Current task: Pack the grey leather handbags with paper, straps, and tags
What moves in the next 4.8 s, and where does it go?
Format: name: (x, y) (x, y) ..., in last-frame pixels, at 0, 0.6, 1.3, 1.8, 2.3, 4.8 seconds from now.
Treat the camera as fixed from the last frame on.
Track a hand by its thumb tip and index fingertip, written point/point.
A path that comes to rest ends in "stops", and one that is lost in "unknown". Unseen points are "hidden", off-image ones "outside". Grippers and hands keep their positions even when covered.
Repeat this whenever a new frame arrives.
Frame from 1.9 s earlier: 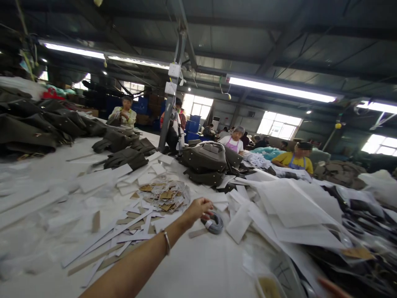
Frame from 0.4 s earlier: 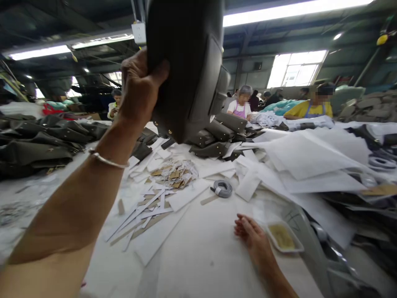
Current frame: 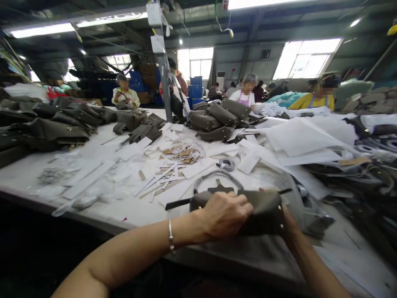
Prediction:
grey leather handbag: (242, 211) (226, 207) (224, 203) (223, 197) (225, 201) (226, 206)
thin white wrapping sheet: (297, 137) (297, 137) (297, 137) (297, 137) (297, 137) (228, 201)
left hand: (249, 222)/(248, 217) (224, 228)/(230, 213) (218, 205)/(209, 204) (219, 216)/(218, 212) (231, 248)/(236, 221) (227, 237)/(229, 229)
right hand: (275, 190)/(262, 190) (247, 241)/(241, 223) (236, 208)/(248, 211) (242, 223)/(240, 219) (229, 235)/(225, 206) (212, 221)/(206, 209)

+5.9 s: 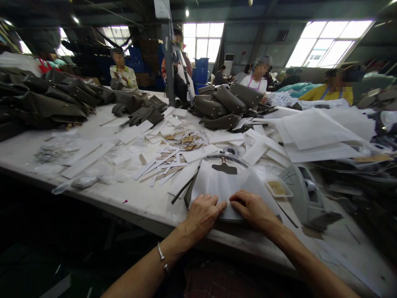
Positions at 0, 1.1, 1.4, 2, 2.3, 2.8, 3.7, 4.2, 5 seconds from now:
thin white wrapping sheet: (228, 190) (228, 195) (229, 198) (227, 201) (227, 200) (227, 205) stops
left hand: (220, 209)/(224, 205) (223, 195)/(224, 184) (223, 191)/(218, 177) (225, 191)/(216, 183) (225, 193)/(215, 183) (223, 195)/(214, 179) (223, 205)/(234, 207) (230, 221)/(234, 210) (230, 224)/(233, 216)
right hand: (233, 201)/(229, 201) (224, 191)/(224, 180) (224, 188)/(225, 180) (228, 178)/(234, 185) (229, 178)/(237, 167) (233, 176)/(233, 185) (226, 187)/(231, 183) (225, 187)/(230, 184) (234, 205)/(229, 207)

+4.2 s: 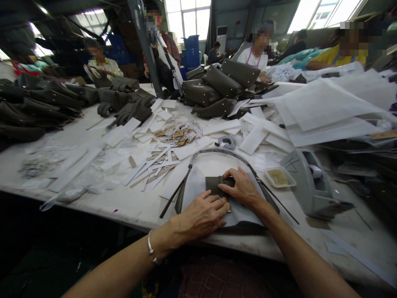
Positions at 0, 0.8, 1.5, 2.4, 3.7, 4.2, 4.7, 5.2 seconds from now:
white rectangular foam pad: (254, 140) (254, 140) (254, 140) (254, 140) (254, 140) (251, 142) (254, 135) (213, 197)
left hand: (225, 224)/(230, 211) (225, 228)/(229, 218) (222, 221)/(230, 216) (212, 222)/(220, 216) unknown
right hand: (220, 185)/(225, 181) (229, 205)/(224, 208) (229, 208)/(228, 216) (237, 233)/(224, 220) (250, 157)/(250, 161) (249, 138)/(258, 134) (247, 131)/(252, 128) (236, 203)/(221, 191)

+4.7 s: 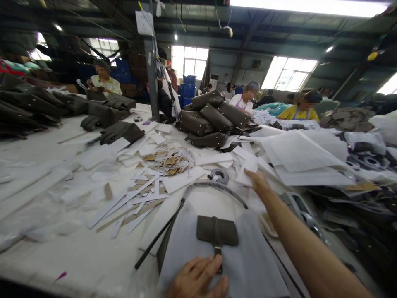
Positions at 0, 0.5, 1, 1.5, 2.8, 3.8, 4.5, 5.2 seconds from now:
grey leather handbag: (217, 251) (218, 252) (221, 258) (221, 254) (223, 260) (223, 254) (229, 254) (223, 250)
thin white wrapping sheet: (220, 257) (220, 257) (220, 257) (220, 257) (220, 257) (220, 257) (229, 250) (222, 251)
white rectangular foam pad: (248, 171) (209, 250) (218, 261) (218, 261) (215, 262) (210, 255) (225, 255) (218, 259)
left hand: (216, 287)/(227, 280) outside/(230, 285) outside outside (225, 293)/(236, 272) (225, 291)/(240, 272) (229, 278)/(244, 265) (232, 292)/(243, 271)
right hand: (242, 167)/(246, 164) (237, 263)/(218, 243) (230, 284)/(219, 252) (236, 271)/(219, 247) outside/(256, 295) unknown

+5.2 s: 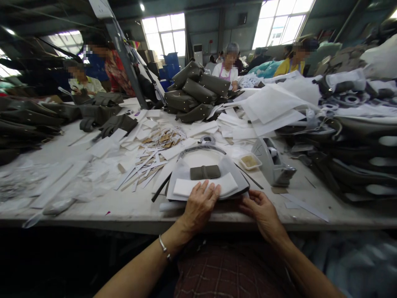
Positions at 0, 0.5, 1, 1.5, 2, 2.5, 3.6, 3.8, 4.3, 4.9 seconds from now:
grey leather handbag: (207, 180) (204, 177) (202, 181) (196, 178) (197, 176) hidden hidden (198, 175) (195, 179) (196, 179)
thin white wrapping sheet: (205, 180) (200, 176) (199, 178) (193, 175) (193, 173) hidden hidden (195, 171) (191, 177) (194, 176)
white rectangular foam pad: (205, 187) (200, 184) (200, 186) (190, 181) (190, 180) hidden hidden (194, 180) (190, 184) (195, 183)
white foam tube: (202, 204) (195, 203) (195, 206) (192, 202) (190, 199) stops
grey tape dispenser: (272, 161) (272, 161) (272, 161) (272, 161) (271, 166) (287, 164) (290, 162) stops
strip of clear tape: hidden hidden hidden hidden hidden hidden (237, 151) (242, 146) (220, 187) (224, 209)
left hand: (213, 199)/(220, 188) (213, 195)/(217, 183) (213, 203)/(218, 189) (204, 192)/(209, 181) (196, 190)/(207, 182) unknown
right hand: (242, 197)/(247, 195) (238, 193)/(234, 193) (223, 190)/(222, 188) (217, 186)/(214, 188) (256, 162)/(254, 149) (273, 152)/(275, 137) (243, 145)/(245, 147) (247, 134)/(249, 138) (212, 175)/(219, 160) (227, 202)/(226, 190)

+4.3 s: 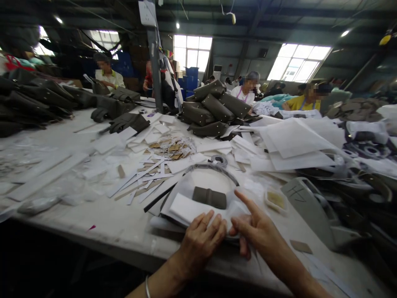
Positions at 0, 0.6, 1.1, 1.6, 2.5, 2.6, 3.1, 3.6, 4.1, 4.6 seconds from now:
grey leather handbag: (205, 209) (207, 209) (208, 208) (207, 209) (208, 210) (206, 207) (207, 198) (209, 198) (210, 203) (213, 207)
thin white wrapping sheet: (203, 207) (207, 208) (208, 207) (207, 208) (208, 209) (206, 207) (194, 187) (207, 194) (210, 203) (210, 204)
white rectangular foam pad: (198, 214) (206, 215) (207, 214) (208, 214) (208, 215) (204, 213) (189, 188) (203, 199) (208, 210) (211, 208)
white foam tube: (189, 230) (189, 230) (189, 230) (189, 230) (189, 230) (189, 230) (197, 215) (204, 218) (198, 223) (196, 222)
strip of clear tape: (239, 232) (242, 267) (254, 228) (255, 223) (230, 197) (230, 198) (216, 188) (221, 218) (228, 222) (234, 217)
left hand: (220, 235)/(227, 223) (219, 236)/(229, 220) (218, 236)/(230, 221) (220, 235)/(227, 224) (220, 234)/(234, 227) (216, 230)/(230, 223) (187, 208)/(207, 192) (209, 211)/(225, 201) (222, 233)/(233, 221) (230, 233)/(238, 223)
right hand: (233, 214)/(237, 192) (248, 258)/(244, 236) (254, 216)/(254, 208) unknown

